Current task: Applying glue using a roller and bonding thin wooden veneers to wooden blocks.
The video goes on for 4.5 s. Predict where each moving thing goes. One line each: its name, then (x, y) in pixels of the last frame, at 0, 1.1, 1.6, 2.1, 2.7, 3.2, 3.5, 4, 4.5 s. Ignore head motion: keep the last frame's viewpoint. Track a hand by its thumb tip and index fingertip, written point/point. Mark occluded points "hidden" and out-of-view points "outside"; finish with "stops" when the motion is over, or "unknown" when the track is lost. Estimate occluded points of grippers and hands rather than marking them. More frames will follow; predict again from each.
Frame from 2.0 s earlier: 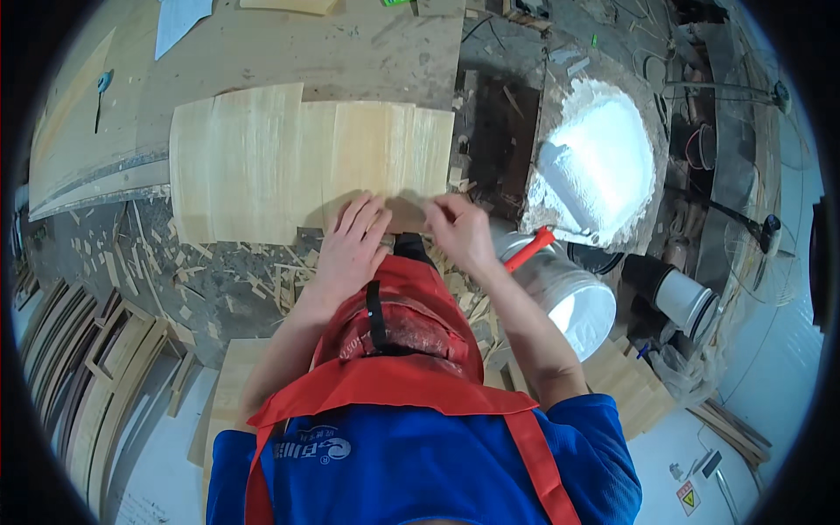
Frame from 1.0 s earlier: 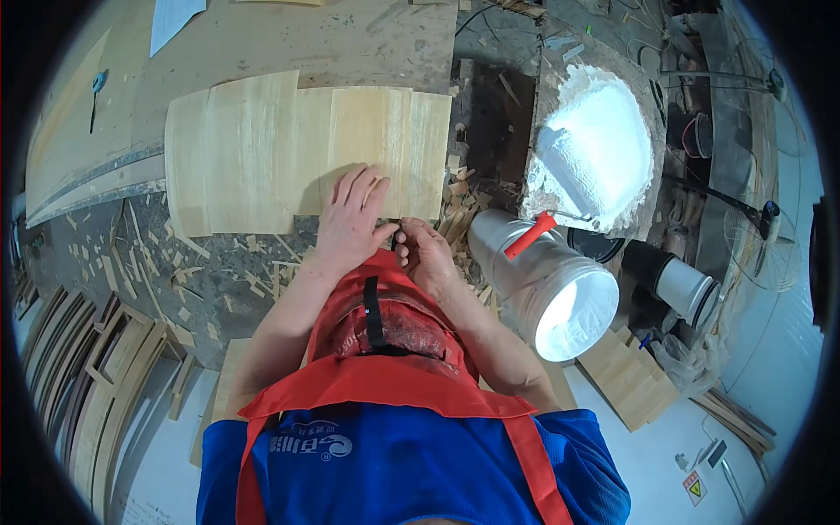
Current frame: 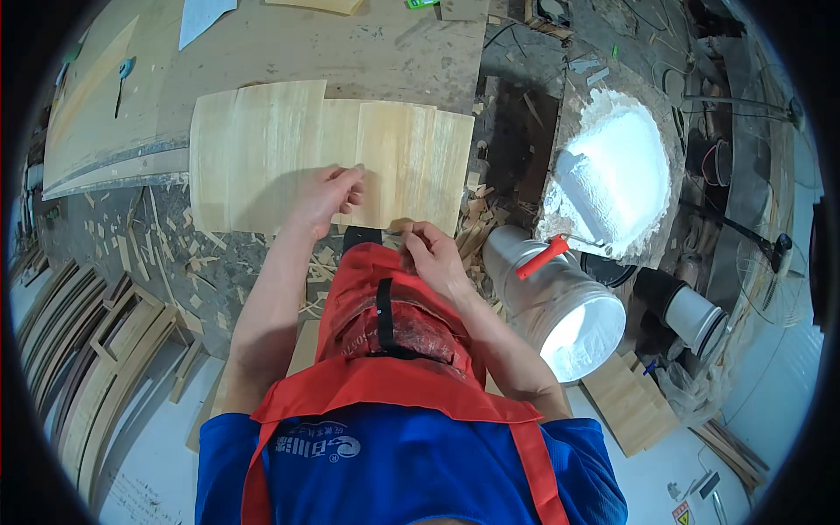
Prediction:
rectangular wood veneer offcut: (385, 164) (385, 162) (389, 159) (411, 130) (386, 19) outside outside (284, 2) (284, 2)
thin narrow veneer strip: hidden hidden hidden hidden hidden hidden hidden (425, 237) (417, 218)
left hand: (359, 170)/(361, 180) (371, 179)/(372, 181) (387, 186)/(383, 186) (392, 125)/(408, 124) (373, 2)/(386, 8) outside (251, 5)/outside (379, 222)/(386, 197) (387, 240)/(397, 212)
right hand: (408, 235)/(400, 233) (407, 215)/(411, 202) (409, 211)/(406, 213) (452, 195)/(442, 198) (450, 207)/(441, 213) (452, 254)/(443, 257) (427, 259)/(419, 262) (423, 239)/(422, 230) (415, 230)/(414, 226)

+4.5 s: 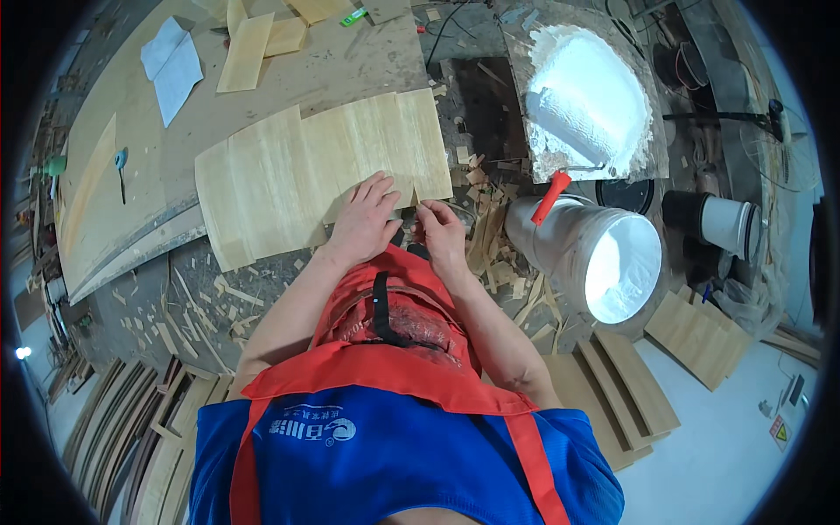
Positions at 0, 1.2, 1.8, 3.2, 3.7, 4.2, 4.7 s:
thin narrow veneer strip: (417, 197) (431, 117) (413, 70) hidden hidden hidden hidden
left hand: (395, 224)/(396, 195) (387, 202)/(389, 181) (398, 80)/(403, 79) (380, 354)/(375, 352) (340, 295)/(341, 302) (411, 237)/(404, 211) (454, 233)/(435, 188)
right hand: (419, 208)/(418, 206) (447, 127)/(442, 128) (442, 79)/(432, 84) (406, 101)/(412, 99) (424, 53)/(429, 55) (465, 136)/(456, 108) (428, 170)/(412, 127)

